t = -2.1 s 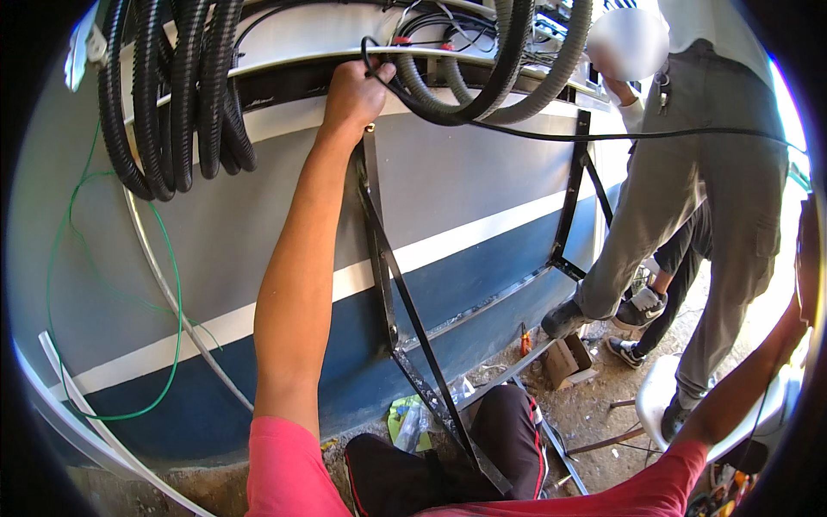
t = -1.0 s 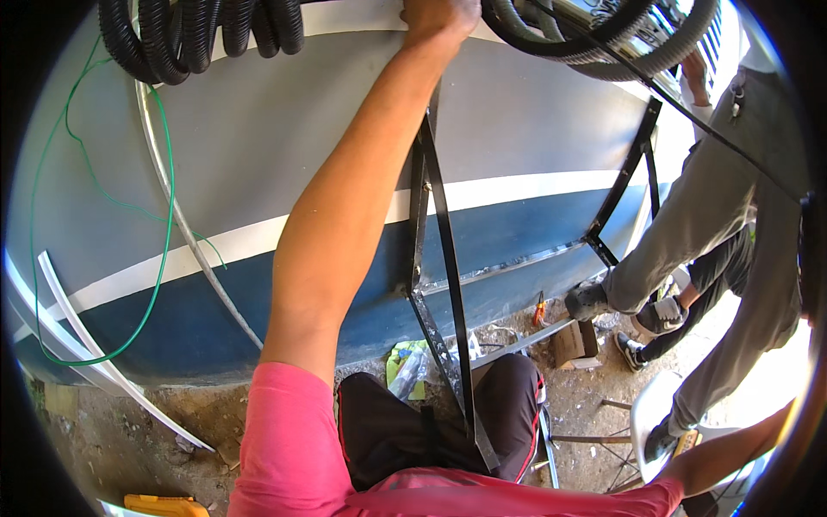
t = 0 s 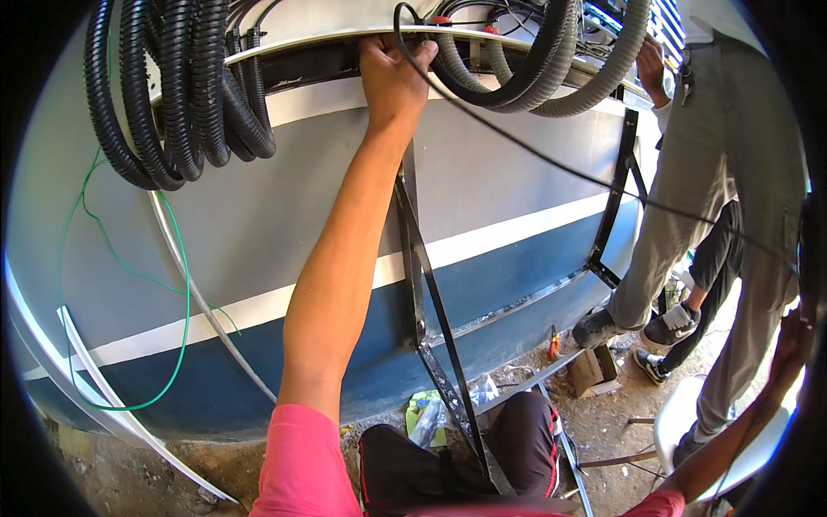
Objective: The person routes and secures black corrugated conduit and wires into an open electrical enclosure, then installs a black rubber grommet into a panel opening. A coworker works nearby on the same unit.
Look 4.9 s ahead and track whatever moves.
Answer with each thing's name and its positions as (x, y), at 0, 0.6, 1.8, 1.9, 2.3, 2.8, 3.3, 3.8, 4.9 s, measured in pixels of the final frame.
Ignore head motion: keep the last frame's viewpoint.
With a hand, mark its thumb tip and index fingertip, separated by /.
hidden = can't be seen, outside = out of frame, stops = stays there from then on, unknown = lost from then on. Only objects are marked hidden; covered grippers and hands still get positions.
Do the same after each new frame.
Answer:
thin black cable: (581, 174) (395, 267) (485, 253) (443, 285) (384, 327) (341, 276) (291, 346) (311, 333) (248, 235)
left hand: (433, 41)/(402, 37) (326, 89)/(344, 85) (423, 116)/(365, 55) (442, 244)/(382, 166) (485, 367)/(500, 367) (406, 303)/(426, 310) (429, 388)/(437, 320) (307, 338)/(291, 289) (328, 105)/(317, 87)

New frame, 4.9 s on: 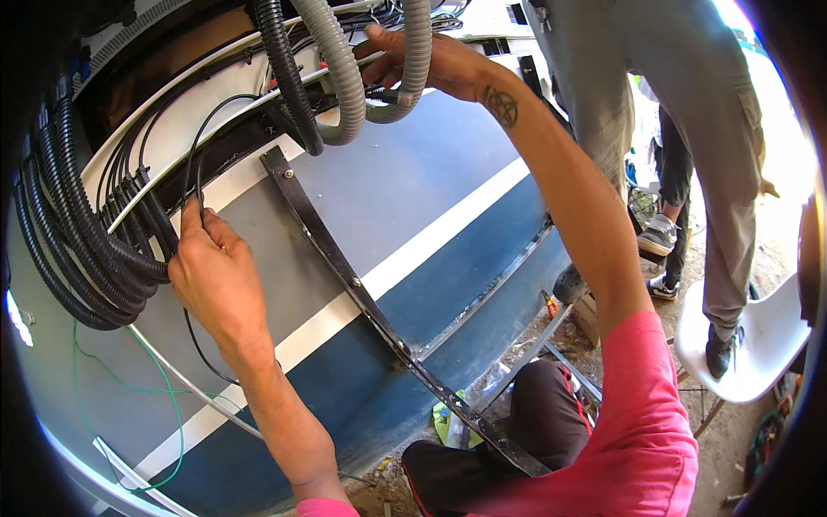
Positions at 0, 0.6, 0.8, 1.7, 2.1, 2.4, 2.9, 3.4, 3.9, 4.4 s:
thin black cable: (194, 336) (237, 189) (266, 208) (397, 149) (468, 143) (490, 147) (505, 142) (532, 128) (491, 32) (507, 24)
left hand: (206, 215)/(197, 200) (235, 197)/(214, 183) (256, 230)/(242, 209) (307, 64)/(293, 72) (290, 73)/(290, 56) (270, 95)/(271, 82) (245, 83)/(231, 85) (297, 60)/(318, 33) (308, 75)/(319, 58) (305, 80)/(310, 59)
right hand: (368, 41)/(361, 56) (348, 82)/(350, 81) (421, 51)/(423, 50) (404, 97)/(375, 105) (444, 69)/(442, 75) (437, 84)/(438, 85) (463, 61)/(463, 59) (486, 17)/(493, 14) (505, 22)/(513, 21) (524, 12)/(536, 15)

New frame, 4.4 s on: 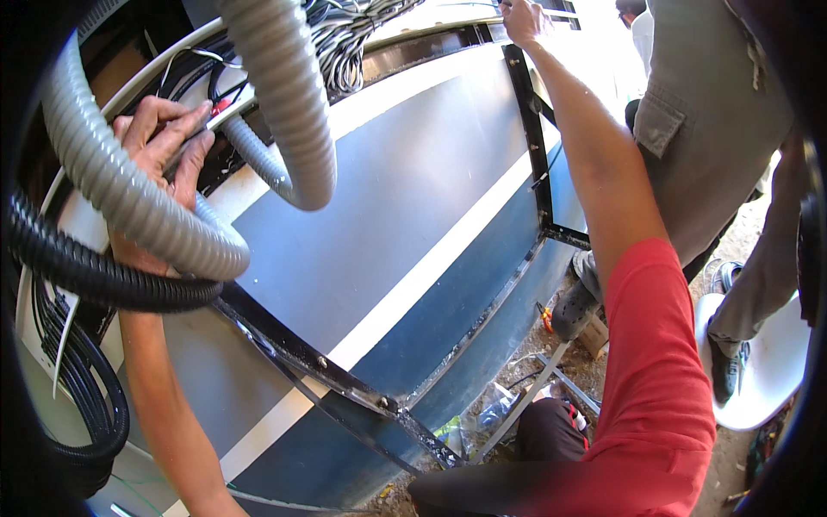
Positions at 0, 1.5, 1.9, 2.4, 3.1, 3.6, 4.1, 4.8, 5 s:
thin black cable: (491, 5) (564, 115) stops
left hand: (197, 138)/(199, 105) (158, 188)/(133, 154) (180, 305)/(158, 279) (186, 303)/(135, 287) (163, 283)/(121, 271) (161, 286)/(123, 272) stops
right hand: outside (517, 310)/(502, 322) (507, 342)/(499, 349) (469, 427)/(473, 411) (457, 443)/(463, 425) (455, 440)/(453, 420) stops

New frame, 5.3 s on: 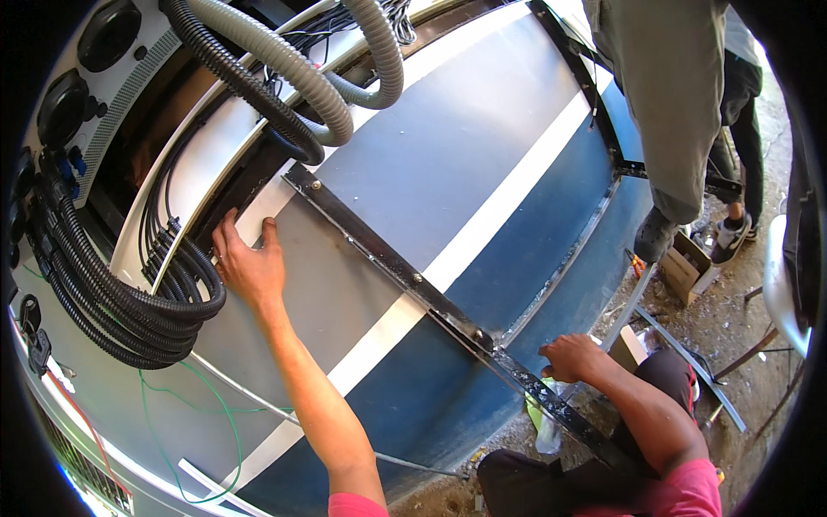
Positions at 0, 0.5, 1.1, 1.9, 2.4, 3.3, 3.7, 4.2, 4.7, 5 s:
left hand: (268, 221)/(233, 211) (266, 221)/(231, 210) (269, 226)/(235, 213) (271, 223)/(237, 211) (272, 223)/(237, 211) (274, 229)/(243, 219) (286, 239)/(256, 233) (307, 261)/(284, 260) (446, 369)/(417, 339) (521, 422)/(509, 404)
right hand: (545, 374)/(551, 360) (544, 373)/(550, 357) (546, 376)/(549, 357) (548, 372)/(549, 352) (547, 371)/(548, 352) (536, 424)/(541, 415) (545, 416)/(550, 409) (596, 390)/(599, 385) (565, 394)/(558, 391) (547, 391)/(539, 394)

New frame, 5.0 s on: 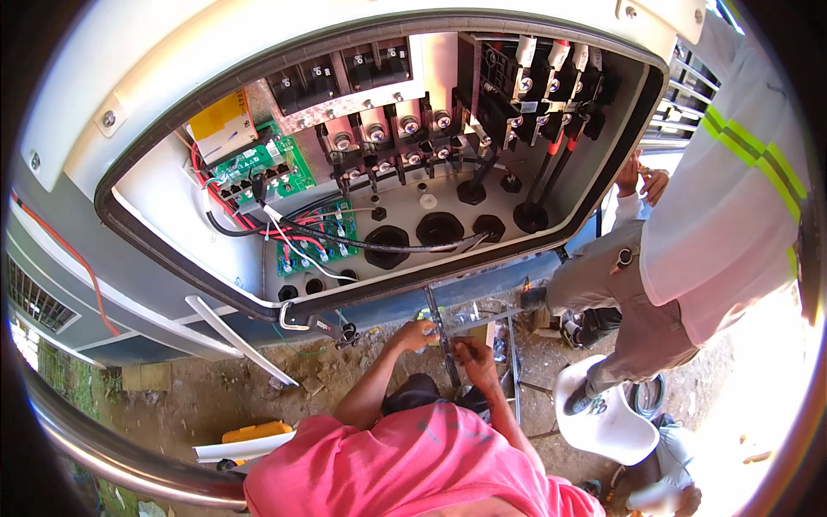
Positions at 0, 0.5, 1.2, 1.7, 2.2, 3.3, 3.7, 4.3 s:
left hand: (437, 340)/(433, 329) (424, 309)/(429, 310) (282, 335)/(281, 322) (222, 311)/(194, 304) (218, 244)/(172, 239) (206, 239)/(167, 241) (215, 239)/(185, 234) (212, 234)/(202, 237)
right hand: (460, 345)/(456, 343) (476, 330)/(469, 332) (443, 272)/(432, 269) (455, 259)/(444, 248) (437, 262)/(434, 244) (431, 259)/(437, 229) (435, 256)/(439, 229) (440, 253)/(437, 234)

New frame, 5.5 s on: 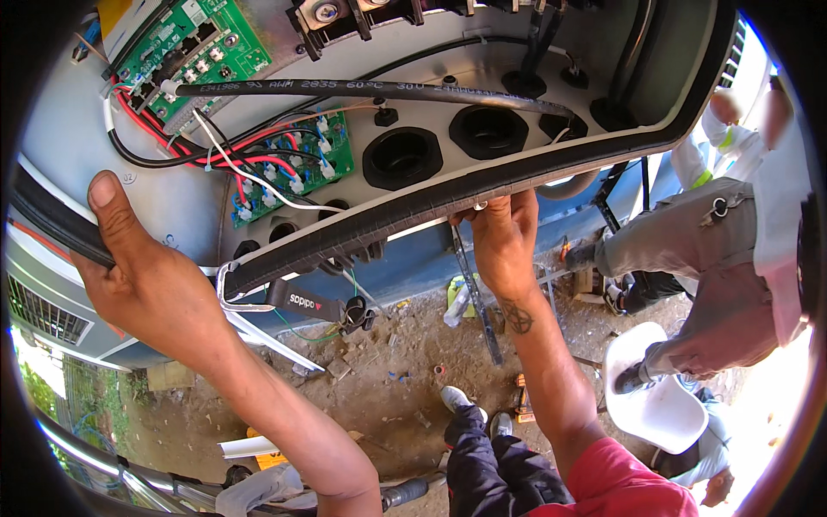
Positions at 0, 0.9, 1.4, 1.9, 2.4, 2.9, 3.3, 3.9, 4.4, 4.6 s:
left hand: (105, 158)/(96, 187) (105, 156)/(106, 182) (104, 158)/(106, 185) (102, 162)/(102, 191) (104, 152)/(102, 189) (112, 160)/(119, 188) (121, 177)/(117, 196) (126, 173)/(125, 193) stops
right hand: (497, 186)/(479, 167) (492, 184)/(484, 158) (492, 185)/(484, 160) (499, 190)/(481, 170) (490, 185)/(484, 154) (530, 176)/(468, 169) (515, 160)/(477, 171) (517, 167)/(477, 174) (518, 183)/(484, 177) (506, 200)/(493, 177)

